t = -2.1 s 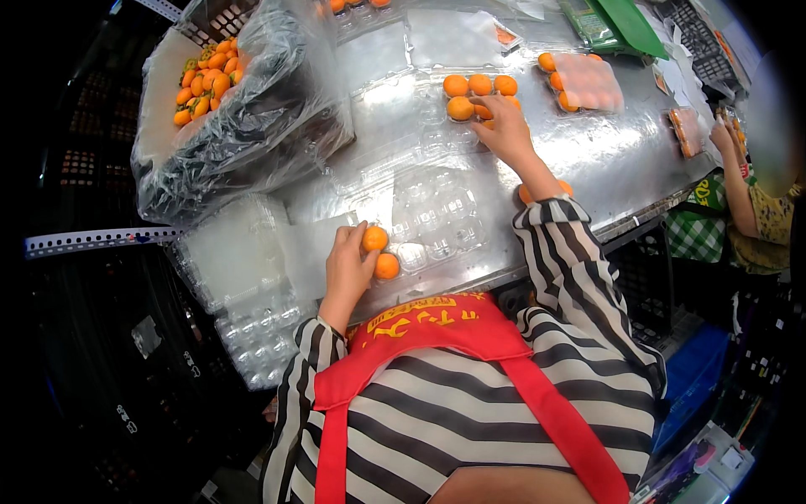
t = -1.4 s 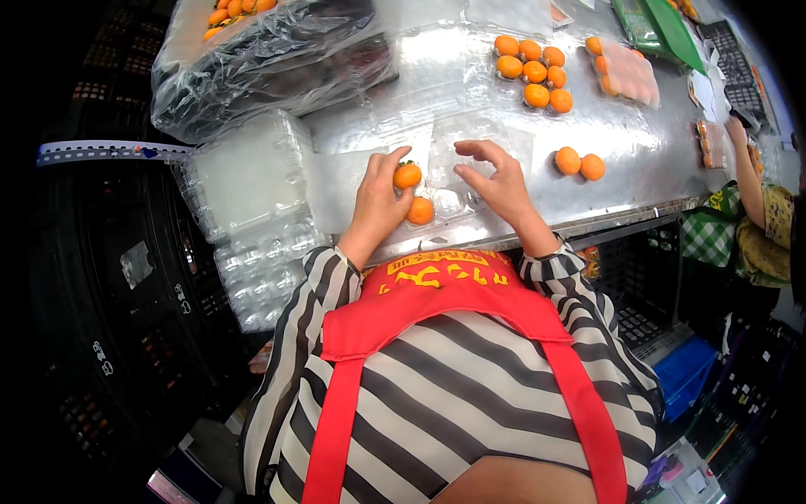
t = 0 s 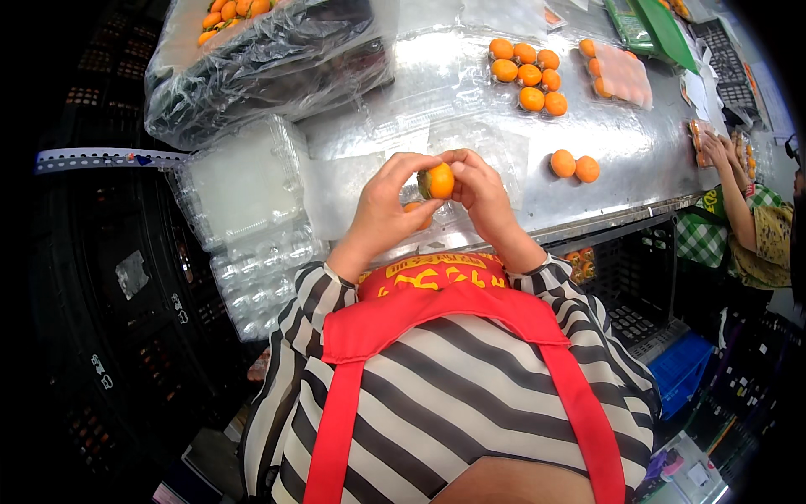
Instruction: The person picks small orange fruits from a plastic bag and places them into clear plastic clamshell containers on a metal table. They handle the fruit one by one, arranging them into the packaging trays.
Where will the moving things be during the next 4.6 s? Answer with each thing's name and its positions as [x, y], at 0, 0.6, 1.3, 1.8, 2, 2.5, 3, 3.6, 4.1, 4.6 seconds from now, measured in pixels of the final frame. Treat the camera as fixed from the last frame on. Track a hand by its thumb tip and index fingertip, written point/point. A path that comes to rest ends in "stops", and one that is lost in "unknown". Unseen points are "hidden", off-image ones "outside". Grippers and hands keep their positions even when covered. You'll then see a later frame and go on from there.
small orange persimmon: [413, 210] [414, 218] [408, 223] [418, 181] [415, 182] [423, 175] [429, 171] [425, 165] [427, 162] [423, 171]
left hand: [431, 197]/[432, 158] [332, 114]/[319, 84] [371, 194]/[367, 167] [421, 209]/[403, 160] [418, 205]/[404, 159] [419, 201]/[411, 151] [421, 187]/[414, 159] [405, 160]/[416, 171] [410, 171]/[407, 146] [427, 188]/[422, 150]
right hand: [452, 167]/[440, 156] [420, 227]/[399, 203] [411, 226]/[386, 205] [437, 169]/[425, 150] [436, 170]/[419, 158] [453, 158]/[418, 158] [456, 157]/[414, 168] [443, 163]/[434, 147] [455, 161]/[427, 163] [444, 156]/[430, 151]

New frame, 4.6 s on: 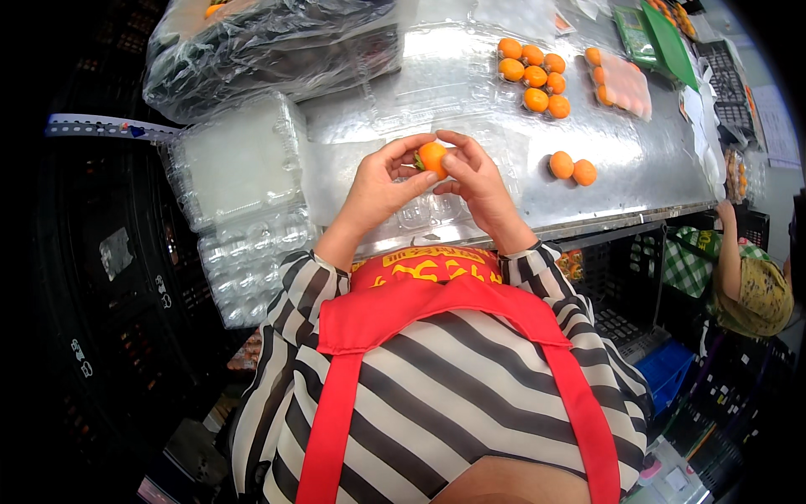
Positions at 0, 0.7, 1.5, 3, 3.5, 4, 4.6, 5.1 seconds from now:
small orange persimmon: [432, 160] [502, 118] [489, 41] stops
small orange persimmon: [511, 69] [511, 69] hidden [606, 84] [415, 160] outside hidden hidden
small orange persimmon: [583, 171] [583, 171] [583, 171] [583, 171] [583, 171] [581, 174] [594, 172] [601, 162]
left hand: [434, 177]/[430, 140] [424, 169]/[422, 134] [413, 179]/[417, 162] [406, 165]/[409, 150] [390, 137]/[414, 140] outside outside outside
right hand: [453, 147]/[438, 141] [506, 123]/[501, 104] [491, 52]/[487, 26] [605, 92]/[608, 75] [512, 168]/[519, 144] [578, 183]/[587, 159] [588, 180]/[595, 165] [606, 171]/[596, 150]

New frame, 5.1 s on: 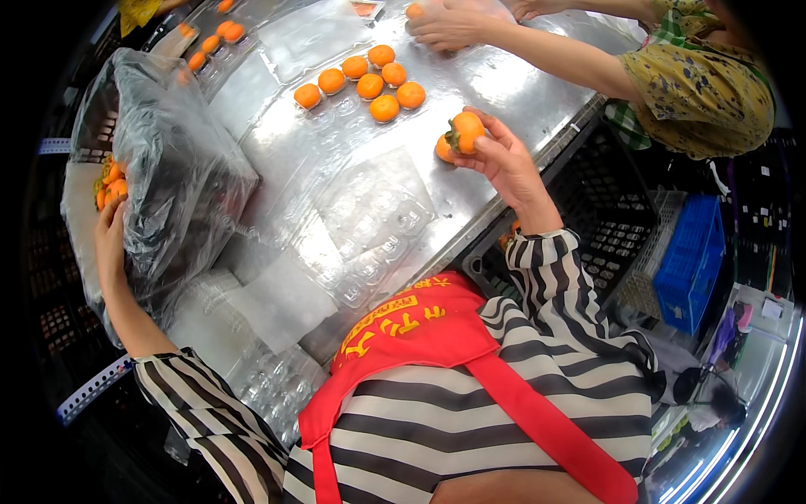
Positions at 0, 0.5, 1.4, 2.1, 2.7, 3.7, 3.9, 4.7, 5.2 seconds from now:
small orange persimmon: [466, 132] [407, 91] [341, 101] stops
small orange persimmon: [446, 149] [446, 149] hidden [449, 147] [445, 141] [435, 133] [427, 139] [399, 164] [365, 172]
right hand: [480, 135]/[464, 115] [416, 96]/[411, 76] [359, 101]/[338, 93] [455, 165]/[450, 130] [453, 157]/[438, 122] [451, 132]/[431, 127] [433, 147]/[432, 120] [405, 179]/[416, 126] [378, 185]/[373, 142]

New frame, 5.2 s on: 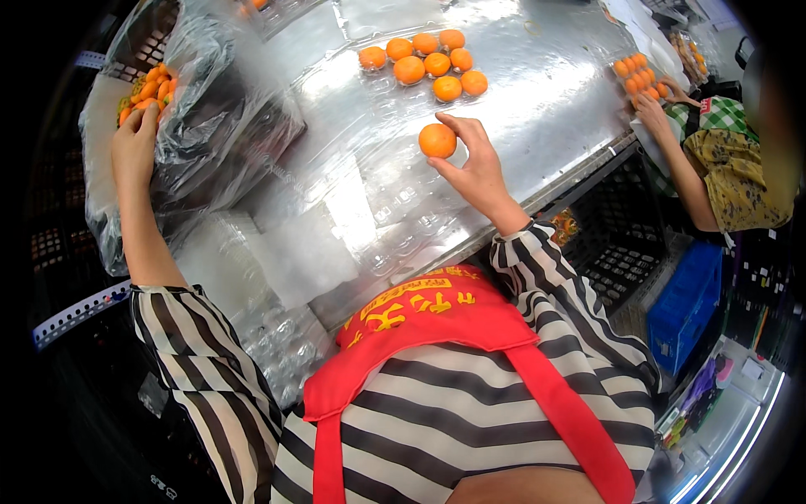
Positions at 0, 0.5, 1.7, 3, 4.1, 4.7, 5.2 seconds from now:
small orange persimmon: [437, 141] [414, 141] [413, 136] [413, 136] [413, 136] [412, 152] [466, 122]
clear clamshell filled with persimmons: [562, 227] [562, 227] [562, 227] [568, 244] [313, 293] [278, 292] [253, 318]
left hand: [153, 103]/[150, 109] [155, 99]/[155, 107] [142, 79]/[150, 84] [136, 105]/[140, 113] [292, 331]/[275, 292] [253, 339]/[252, 303] [236, 361]/[234, 323]
right hand: [434, 160]/[440, 118] [419, 158]/[405, 122] [570, 255]/[577, 247] [560, 238]/[557, 231] [421, 157]/[419, 134] [419, 156]/[398, 136] [463, 128]/[466, 98]

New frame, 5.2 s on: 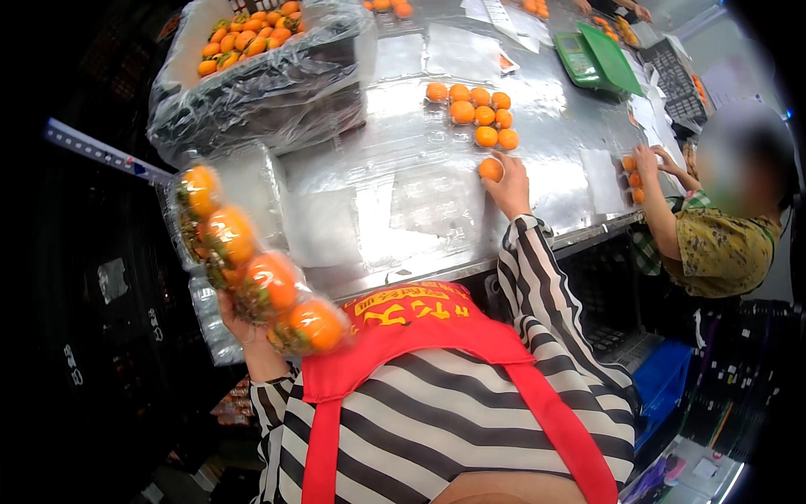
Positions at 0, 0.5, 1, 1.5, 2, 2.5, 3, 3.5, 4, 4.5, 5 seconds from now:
empty clear plastic clamshell: [431, 189] [431, 189] [430, 212] [240, 281] [236, 263] stops
clear clamshell filled with persimmons: [252, 262] [212, 364] [210, 380] [219, 410] [241, 351] [235, 332] [231, 341] [238, 335] [246, 330] [249, 318] [330, 242]
thin white foam sheet: [324, 228] [324, 228] [324, 228] [324, 228] [324, 228] [324, 228] [324, 228] [326, 224] [329, 137] [216, 245] [216, 245]
thin white foam sheet: [436, 202] [436, 202] [436, 202] [436, 202] [436, 202] [436, 202] [431, 209] [359, 215] [340, 117] [224, 239] [224, 239]
left hand: [217, 295]/[231, 259] [184, 360]/[175, 324] [183, 389]/[170, 356] [194, 426]/[176, 390] [206, 395]/[207, 352] [208, 372]/[212, 337] [207, 370]/[215, 335] unknown
right hand: [486, 175]/[496, 151] [446, 150]/[450, 151] [501, 149]/[495, 149] [280, 216]/[289, 215] [266, 238]/[281, 216] [287, 239]/[284, 203] [402, 219]/[405, 215] [319, 263]/[312, 230] [319, 184]/[315, 167] [212, 263]/[197, 243] [387, 231]/[382, 195]

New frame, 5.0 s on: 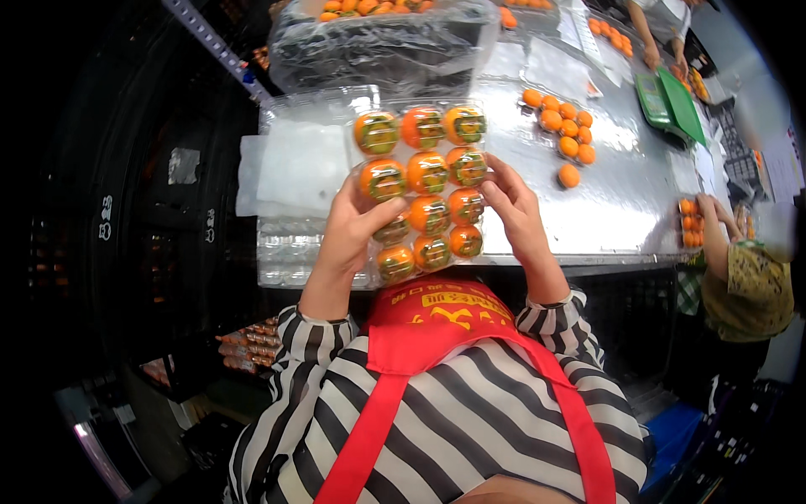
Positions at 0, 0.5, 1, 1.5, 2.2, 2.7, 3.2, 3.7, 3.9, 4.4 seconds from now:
clear clamshell filled with persimmons: [422, 189] [502, 195] [510, 195] [481, 173] [488, 170] [493, 170] [488, 171] [485, 174] [487, 171] [480, 173]
left hand: [398, 204]/[391, 165] [461, 157]/[473, 157] [471, 152]/[500, 159] [435, 182]/[453, 177] [426, 191]/[420, 188] [436, 193]/[432, 201] [446, 156]/[450, 166] [432, 160]/[443, 171] [454, 174]/[460, 178] [481, 155]/[497, 165]
right hand: [485, 183]/[482, 159] [551, 210]/[553, 180] [550, 204]/[528, 178] [474, 210]/[466, 180] [476, 209]/[469, 209] [476, 204]/[472, 207] [475, 209]/[472, 212] [487, 210]/[478, 215] [523, 208]/[514, 213] [514, 214]/[507, 219]

